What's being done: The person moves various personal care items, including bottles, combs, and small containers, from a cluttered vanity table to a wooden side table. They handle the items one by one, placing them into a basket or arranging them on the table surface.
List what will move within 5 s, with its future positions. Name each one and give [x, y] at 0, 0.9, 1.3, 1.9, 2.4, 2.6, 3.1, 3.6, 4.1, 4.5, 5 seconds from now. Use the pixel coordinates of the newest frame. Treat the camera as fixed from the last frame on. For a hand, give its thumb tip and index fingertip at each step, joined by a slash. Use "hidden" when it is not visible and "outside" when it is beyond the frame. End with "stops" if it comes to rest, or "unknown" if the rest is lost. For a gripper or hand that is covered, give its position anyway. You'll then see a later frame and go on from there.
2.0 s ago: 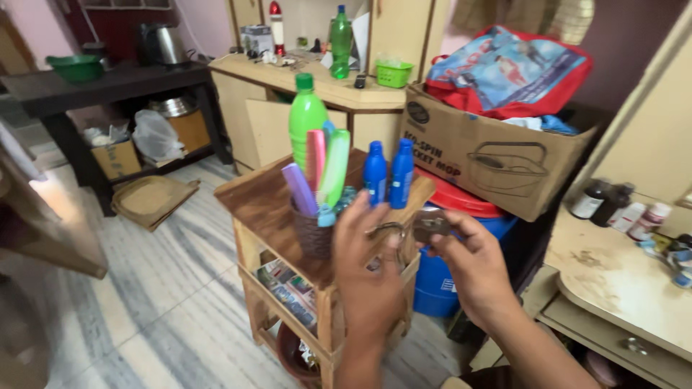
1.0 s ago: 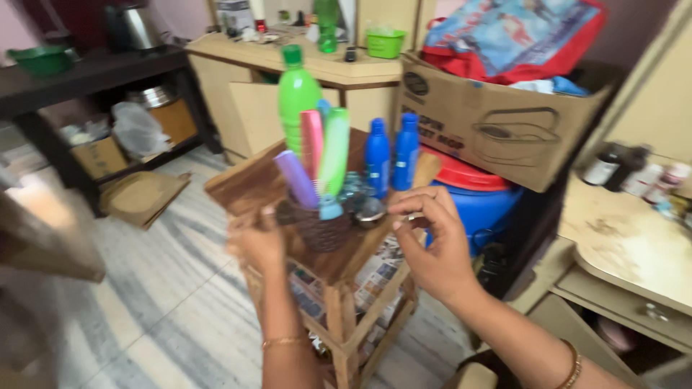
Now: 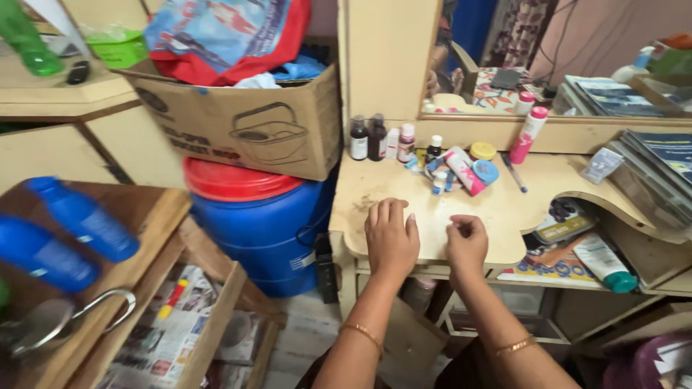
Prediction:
small pink and white talc bottle: [465, 173] [484, 175] [425, 203] [335, 239] [118, 306] [44, 351] outside outside stops
left hand: [413, 220]/[406, 207] [425, 208]/[403, 184] [427, 218]/[409, 201] [337, 256]/[324, 241] [13, 372]/outside [29, 353]/outside [0, 360]/outside outside [318, 283]/[307, 273] [451, 243]/[444, 233] [469, 216]/[449, 195]
right hand: [449, 226]/[452, 219] [466, 190]/[483, 185] [415, 222]/[422, 207] [342, 255]/[342, 236] [130, 334]/[131, 302] [64, 375]/[68, 328] outside/[25, 358] [71, 367]/[61, 330] [371, 242]/[373, 236] [502, 236]/[504, 231] [488, 182]/[508, 164]

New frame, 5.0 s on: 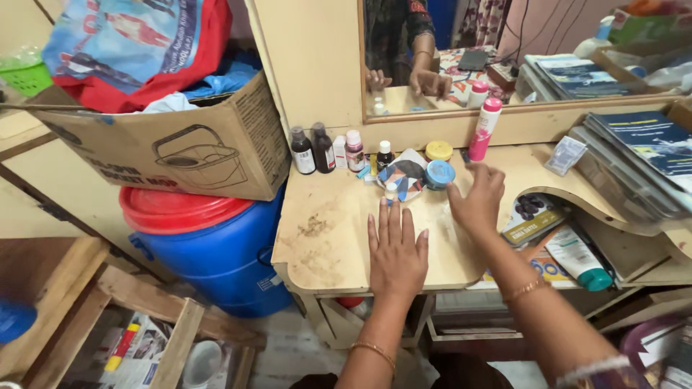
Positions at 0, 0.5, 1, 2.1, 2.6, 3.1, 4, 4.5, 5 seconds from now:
tall pink and white talc bottle: [484, 130] [485, 132] [450, 192] outside outside outside outside stops
left hand: [425, 232]/[404, 208] [422, 233]/[400, 213] [432, 257]/[403, 213] outside outside outside outside outside outside
right hand: [450, 186]/[470, 165] [467, 151]/[473, 137] [441, 209]/[443, 195] [58, 367]/[51, 350] outside [49, 377]/[46, 357] [57, 369]/[53, 353] [40, 383]/[38, 366] [182, 291]/[183, 277]

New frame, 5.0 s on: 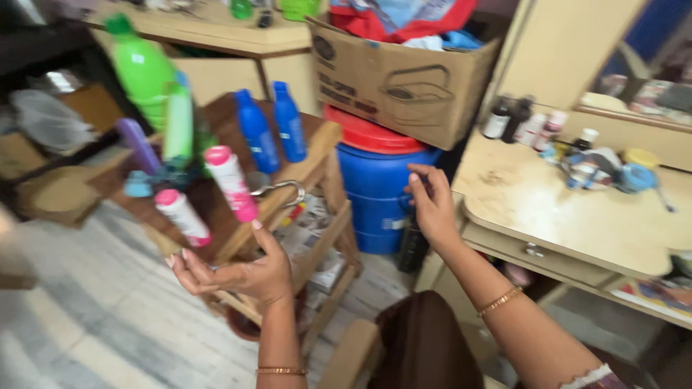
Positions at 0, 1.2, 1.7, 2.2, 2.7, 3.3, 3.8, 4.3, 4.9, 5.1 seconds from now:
small pink medicine bottle: [549, 131] [549, 131] [549, 131] [539, 136] [525, 152] [489, 167] [447, 158] [319, 115] [312, 115] [312, 115]
left hand: [255, 222]/[186, 251] [495, 174]/[473, 160] [497, 180]/[472, 168] [495, 179]/[469, 172] [491, 177]/[471, 171] [487, 176]/[477, 166] [459, 170]/[436, 161] [328, 129]/[309, 124] [368, 145]/[333, 131] [452, 156]/[435, 134]
right hand: [413, 178]/[409, 171] [541, 200]/[556, 193] [519, 158]/[549, 149] [530, 146]/[555, 138] [516, 162]/[532, 155] [484, 187]/[489, 171] [485, 193]/[483, 171] [485, 191]/[485, 175] [489, 190]/[492, 176] [493, 189]/[497, 177]

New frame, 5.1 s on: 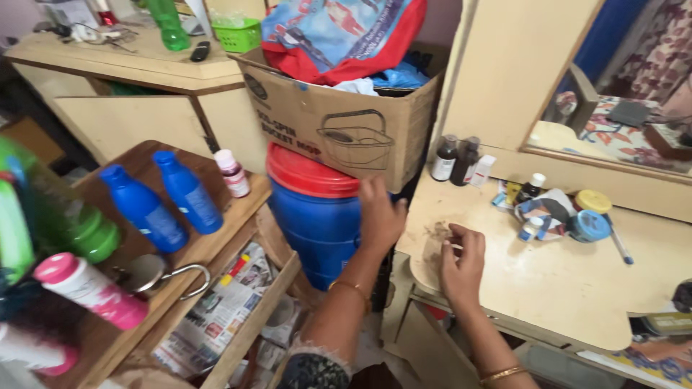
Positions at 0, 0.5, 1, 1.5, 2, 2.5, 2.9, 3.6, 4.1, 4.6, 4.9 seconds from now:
brown syrup bottle with white label: [444, 159] [444, 159] [447, 160] [386, 188] [412, 195] [416, 190] [298, 204] [235, 172] [230, 173] [214, 172] [217, 171]
dark brown syrup bottle: [465, 162] [465, 162] [465, 162] [465, 162] [465, 162] [465, 162] [453, 207] [415, 180] [276, 154] [248, 146] [240, 139]
left hand: [403, 203]/[383, 178] [451, 181]/[430, 157] [451, 184]/[432, 161] [404, 201]/[377, 188] [426, 212]/[421, 197] [436, 210]/[420, 196] [322, 208]/[288, 195] [265, 190]/[222, 175] [264, 203]/[271, 180] [263, 199]/[255, 176] [265, 201]/[259, 178]
right hand: [448, 242]/[452, 228] [446, 248]/[454, 231] [441, 250]/[453, 231] [432, 246]/[443, 222] [417, 254]/[427, 229] [465, 236]/[471, 207] [452, 209]/[446, 191] [409, 199]/[418, 177] [277, 168]/[280, 145] [258, 169]/[249, 152] [263, 176]/[252, 152]

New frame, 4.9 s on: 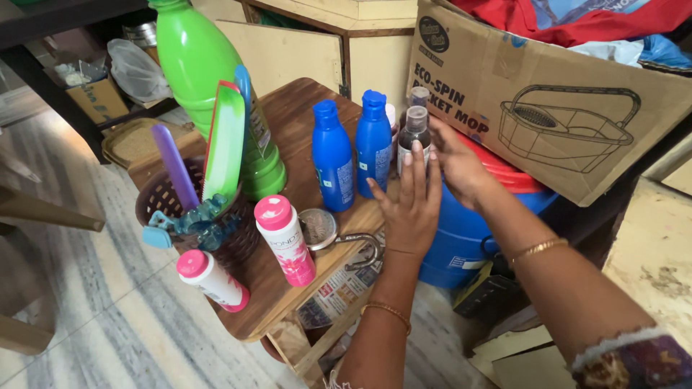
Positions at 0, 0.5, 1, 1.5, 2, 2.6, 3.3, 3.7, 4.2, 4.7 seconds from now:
brown syrup bottle with white label: [414, 142] [417, 146] [400, 148] [386, 152] stops
dark brown syrup bottle: [419, 105] [414, 130] stops
small white medicine box: outside outside outside outside outside outside outside outside [663, 229] [386, 187]
left hand: [429, 184]/[431, 155] [417, 214]/[413, 186] [412, 211]/[396, 179] [396, 204]/[377, 181] [445, 226]/[425, 188] outside outside outside [637, 235]/[618, 192] [387, 204]/[371, 178]
right hand: [425, 153]/[417, 122] [412, 173]/[422, 150] [393, 176]/[407, 157] [389, 184]/[397, 158] [552, 209]/[566, 188] outside outside outside outside outside

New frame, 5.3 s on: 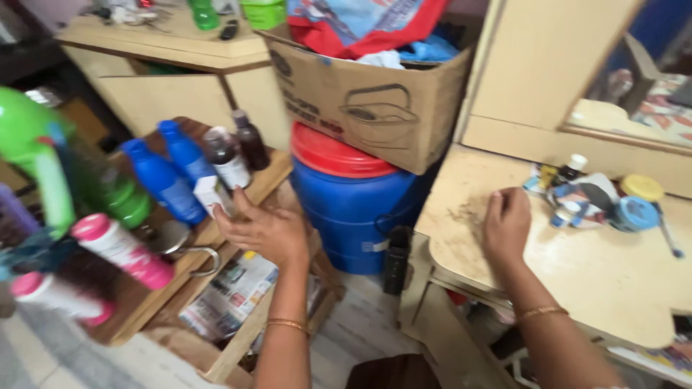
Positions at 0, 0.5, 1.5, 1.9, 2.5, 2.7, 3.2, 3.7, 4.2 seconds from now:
small dark bottle with white cap: [569, 171] [569, 171] [470, 201] [460, 200] [416, 194] [344, 193] [277, 214] [280, 254] [232, 294]
left hand: [268, 207]/[231, 187] [463, 204]/[438, 188] [475, 214]/[442, 194] [467, 216]/[444, 202] [430, 199]/[407, 189] [369, 198]/[344, 185] [315, 214]/[288, 205] [307, 246]/[284, 243] [260, 287]/[238, 288]
right hand: [496, 193]/[499, 199] [506, 196]/[508, 200] [480, 191]/[472, 179] [499, 188]/[495, 188] [465, 200]/[469, 197] [467, 199]/[472, 197] [473, 198]/[476, 202] stops

